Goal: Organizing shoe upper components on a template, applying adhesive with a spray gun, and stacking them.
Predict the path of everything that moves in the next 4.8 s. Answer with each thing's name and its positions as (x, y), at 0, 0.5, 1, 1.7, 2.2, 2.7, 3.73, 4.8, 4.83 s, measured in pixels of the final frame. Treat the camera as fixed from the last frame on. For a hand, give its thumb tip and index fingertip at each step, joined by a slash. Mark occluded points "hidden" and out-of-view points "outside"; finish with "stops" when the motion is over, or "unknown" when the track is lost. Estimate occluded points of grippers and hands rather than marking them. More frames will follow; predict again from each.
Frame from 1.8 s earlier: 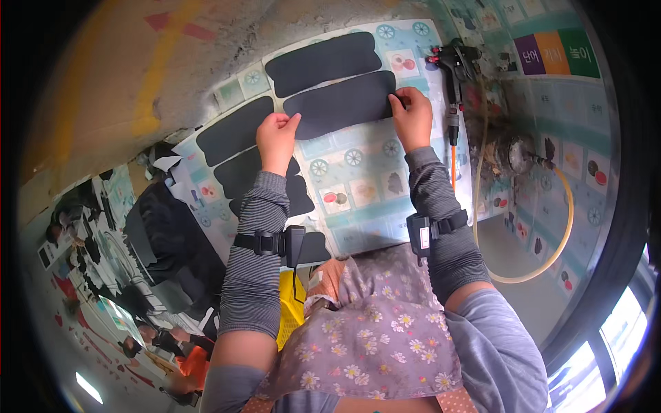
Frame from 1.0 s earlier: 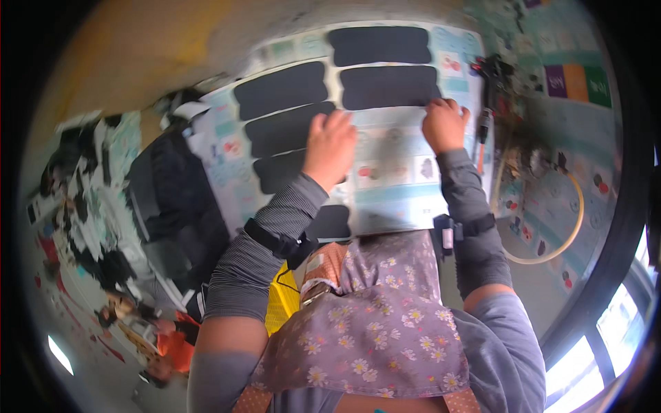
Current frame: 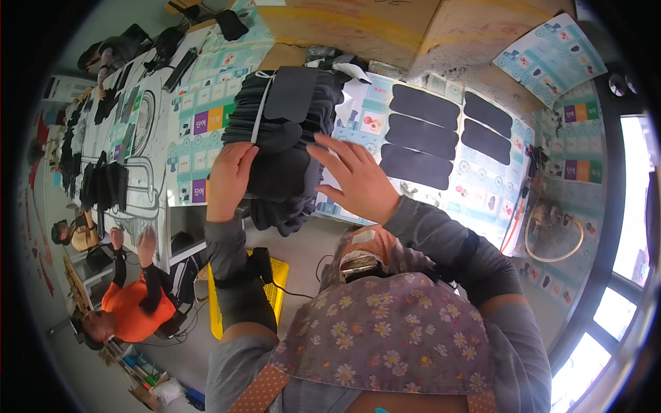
dark gray fabric panel: (277, 155) (424, 198) (481, 172) stops
dark gray fabric panel: hidden hidden hidden hidden hidden (283, 175) (265, 169) (459, 201) (459, 201)
left hand: (256, 152)/(251, 149) (389, 204)/(387, 193) (455, 158)/(446, 160) (450, 156)/(448, 149) (431, 183)/(437, 172) (275, 192)/(274, 168) (250, 167)/(237, 164) (464, 177)/(463, 173) (459, 173)/(456, 171)
right hand: (321, 187)/(313, 160) (447, 193)/(451, 186) (495, 183)/(497, 187) (493, 182)/(500, 175) (478, 201)/(480, 198) (379, 192)/(390, 194) (404, 212)/(406, 210) (453, 221)/(452, 192) (459, 222)/(456, 201)

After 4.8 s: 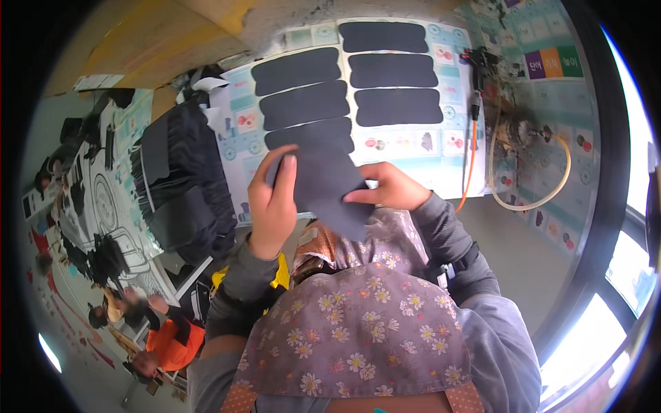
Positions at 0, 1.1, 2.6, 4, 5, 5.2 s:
dark gray fabric panel: (324, 186) (396, 146) stops
black and red spray gun: (479, 62) (479, 62) (517, 60) (261, 167) (270, 149) (272, 144)
left hand: (295, 160)/(302, 153) (362, 153)/(355, 155) (305, 226)/(306, 217) (263, 235)/(267, 231) (261, 222)/(264, 224) (248, 219)/(253, 222)
right hand: (354, 200)/(344, 175) (433, 143)/(440, 141) (509, 72)/(512, 76) (290, 163)/(309, 156) (289, 150)/(306, 143) (294, 144)/(314, 140)

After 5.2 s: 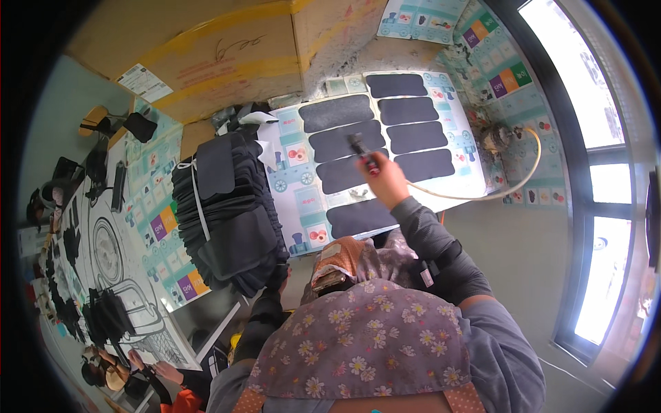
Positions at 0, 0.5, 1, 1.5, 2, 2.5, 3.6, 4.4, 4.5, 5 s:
black and red spray gun: (364, 154) (364, 176) (365, 187) (356, 202) (354, 214) (364, 219) (362, 237) (409, 247) (378, 263) (400, 259)
left hand: (276, 265)/(282, 268) (288, 274)/(290, 272) (293, 272)/(294, 270) (287, 273)/(289, 270) (292, 277)/(293, 276) (293, 277)/(293, 275) (298, 279)/(297, 278) (303, 298)/(302, 296) stops
right hand: (362, 163)/(373, 162) (363, 186)/(372, 182) (368, 197)/(374, 193) (365, 211)/(371, 207) (361, 223)/(369, 217) (373, 231)/(377, 223) (373, 249)/(377, 238) (408, 259)/(414, 251) (386, 273)/(391, 260) (402, 274)/(406, 262)

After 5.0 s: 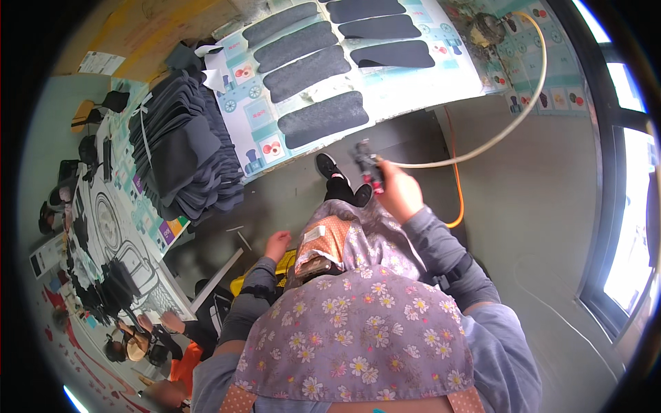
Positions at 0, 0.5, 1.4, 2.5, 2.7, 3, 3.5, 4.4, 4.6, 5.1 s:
black and red spray gun: (369, 166) (384, 159) outside (365, 7) (358, 15) (402, 9) (409, 14) (383, 33) (424, 26) (425, 32)
left hand: (289, 235)/(289, 233) (287, 232)/(287, 230) (282, 223)/(284, 221) (305, 218)/(306, 217) (304, 217)/(305, 217) (303, 215)/(304, 215) (295, 207)/(297, 207) (283, 196)/(284, 196) (283, 194)/(284, 194) (281, 189)/(281, 190)
right hand: (374, 185)/(377, 171) (388, 174)/(395, 163) outside (368, 11)/(376, 18) (355, 19)/(365, 26) (391, 12)/(399, 21) (402, 20)/(408, 28) (379, 38)/(390, 42) (413, 30)/(422, 41) (413, 36)/(422, 47)

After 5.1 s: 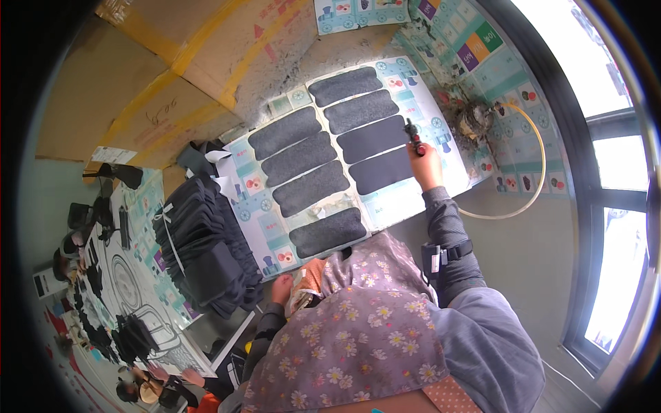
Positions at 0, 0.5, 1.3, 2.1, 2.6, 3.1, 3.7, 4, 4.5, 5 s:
black and red spray gun: (415, 138) (418, 148) (383, 183) (430, 179) (410, 196) (402, 213) (417, 217) (407, 214) (449, 137) (405, 87)
left hand: (291, 277)/(291, 276) (291, 282)/(293, 282) (295, 286)/(294, 286) (291, 281)/(291, 279) (287, 279)/(289, 278) (286, 286)/(288, 286) (287, 285)/(289, 285) (292, 287)/(295, 288) (301, 289)/(305, 287) (315, 328)/(313, 326)
right hand: (404, 146)/(412, 153) (407, 157)/(414, 162) (380, 189)/(389, 190) (419, 186)/(427, 190) (407, 203)/(415, 204) (402, 215)/(410, 217) (414, 221)/(421, 223) (405, 225)/(412, 224) (441, 157)/(452, 139) (412, 97)/(415, 87)

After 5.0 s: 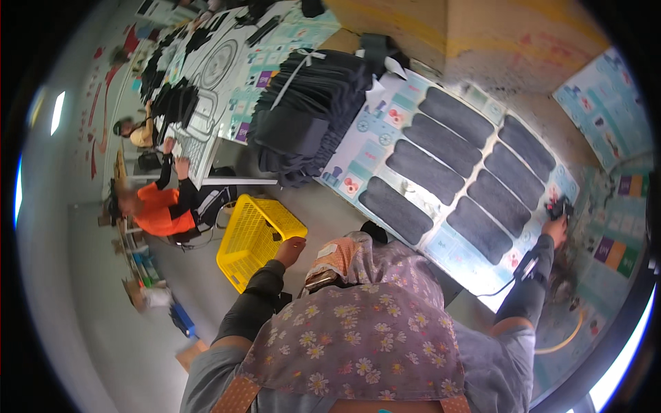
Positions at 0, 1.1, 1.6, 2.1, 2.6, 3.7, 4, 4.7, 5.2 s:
dark gray fabric panel: (442, 145) (442, 145) (442, 145) (442, 145) (442, 145) (449, 145) (461, 139) (366, 49) (291, 54)
teal printed board with Korean lettering: (246, 101) (246, 78) (296, 100) stops
left hand: (303, 244)/(304, 241) (227, 118)/(230, 114) (255, 174)/(265, 166) (373, 176)/(377, 177) (409, 129)/(405, 127) (408, 129)/(402, 128) (439, 126)/(437, 131) (312, 45)/(322, 45) (272, 56)/(273, 60)
right hand: (552, 218)/(562, 216) (412, 243)/(416, 250) (441, 194)/(445, 199) (448, 197)/(450, 197) (443, 226)/(444, 226) unknown

